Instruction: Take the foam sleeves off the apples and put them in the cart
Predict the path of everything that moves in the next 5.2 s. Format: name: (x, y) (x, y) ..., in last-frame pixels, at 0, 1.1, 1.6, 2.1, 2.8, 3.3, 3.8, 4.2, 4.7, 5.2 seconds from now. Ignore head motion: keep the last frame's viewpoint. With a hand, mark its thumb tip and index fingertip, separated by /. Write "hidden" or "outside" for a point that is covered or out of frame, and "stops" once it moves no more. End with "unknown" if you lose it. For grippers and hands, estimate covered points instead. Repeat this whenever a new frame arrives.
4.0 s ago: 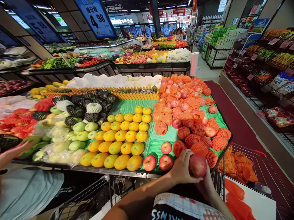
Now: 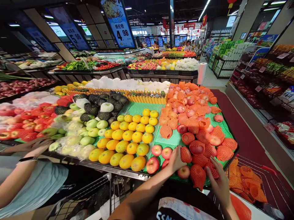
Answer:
red apple: (185, 155) hidden (206, 172) (193, 161) (180, 151) (179, 154) (180, 156) (181, 155) stops
orange foam sleeve: (186, 155) hidden (183, 135) (222, 172) outside hidden hidden hidden hidden hidden
red-yellow apple: (198, 175) (198, 175) (198, 175) (198, 175) (198, 175) (198, 175) (198, 175) (198, 175) (197, 169) (196, 170)
orange foam sleeve: (198, 176) (198, 176) (198, 176) (198, 176) (198, 176) (198, 176) (198, 176) (198, 176) (197, 170) (196, 174)
left hand: (187, 162)/(187, 151) (193, 170)/(193, 164) (178, 144)/(182, 146) (192, 182)/(197, 159) (180, 158)/(179, 142) (173, 161)/(181, 148) (175, 165)/(181, 149) (178, 167)/(182, 150) (189, 178)/(195, 171) (190, 174)/(193, 169)

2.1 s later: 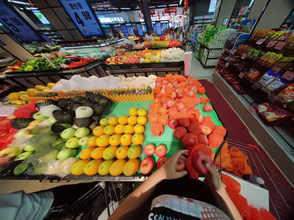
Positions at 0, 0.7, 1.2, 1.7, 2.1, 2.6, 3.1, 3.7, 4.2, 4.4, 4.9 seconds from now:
red apple: (185, 155) (174, 147) (173, 150) (174, 152) (174, 151) stops
orange foam sleeve: (215, 159) (267, 195) hidden hidden hidden hidden hidden hidden hidden hidden hidden
red-yellow apple: (194, 166) (194, 166) (194, 166) (194, 166) (194, 166) (190, 162) (190, 163) (195, 164) (188, 152) (186, 152) (193, 164)
orange foam sleeve: (192, 169) (192, 169) (192, 169) (192, 169) (192, 169) (190, 163) (190, 168) (196, 177) (230, 186) (256, 210) hidden
left hand: (187, 175)/(190, 153) (174, 154)/(171, 138) (168, 157)/(175, 143) (171, 160)/(175, 144) (173, 162)/(176, 145) (185, 171)/(190, 163) (185, 167)/(188, 161) (197, 175)/(193, 160) (188, 157)/(186, 145) (186, 156)/(184, 143) (192, 176)/(192, 158)

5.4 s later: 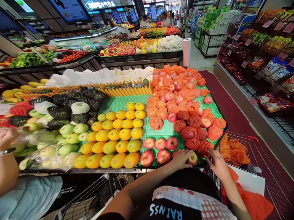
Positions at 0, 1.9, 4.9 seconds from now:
red apple: (156, 123) (197, 156) (154, 127)
orange foam sleeve: (156, 123) (199, 167) hidden
left hand: (192, 170)/(193, 153) (194, 178)/(188, 167) (156, 133)/(151, 122)

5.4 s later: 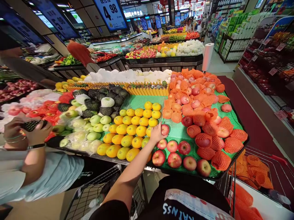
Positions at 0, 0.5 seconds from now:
left hand: (166, 136)/(162, 124) (173, 136)/(168, 123)

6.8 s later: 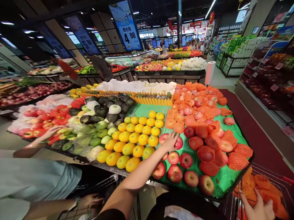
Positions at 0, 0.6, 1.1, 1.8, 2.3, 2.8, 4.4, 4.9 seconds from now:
red apple: (206, 154) (207, 156) (218, 174) (240, 191) (244, 196) (247, 196) (202, 164) (202, 164)
orange foam sleeve: (206, 153) (209, 154) (215, 169) (181, 154) (201, 154) stops
red-yellow apple: (209, 168) (209, 168) (209, 168) (209, 168) (209, 168) (206, 157) (206, 186) (205, 186)
orange foam sleeve: (209, 168) (209, 168) (209, 168) (209, 168) (209, 168) (206, 157) (189, 170) (192, 172)
left hand: (176, 149)/(180, 135) (202, 162)/(209, 148) (214, 188)/(214, 161) (176, 145)/(174, 142) (215, 179)/(212, 165) (207, 167)/(203, 152) (179, 163)/(194, 170) (183, 165)/(192, 169)

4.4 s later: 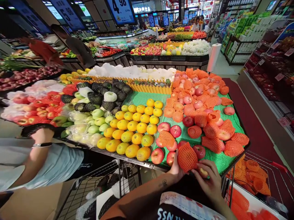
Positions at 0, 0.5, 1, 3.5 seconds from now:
red-yellow apple: (203, 171) (201, 171) (204, 163) (218, 168)
orange foam sleeve: (187, 157) (189, 158) (172, 136) hidden
left hand: (177, 151)/(191, 156) (181, 152)/(190, 156) (168, 134)/(169, 137) (179, 141)/(179, 136)
right hand: (194, 169)/(195, 166) (194, 170)/(199, 160) (197, 167)/(207, 155) unknown

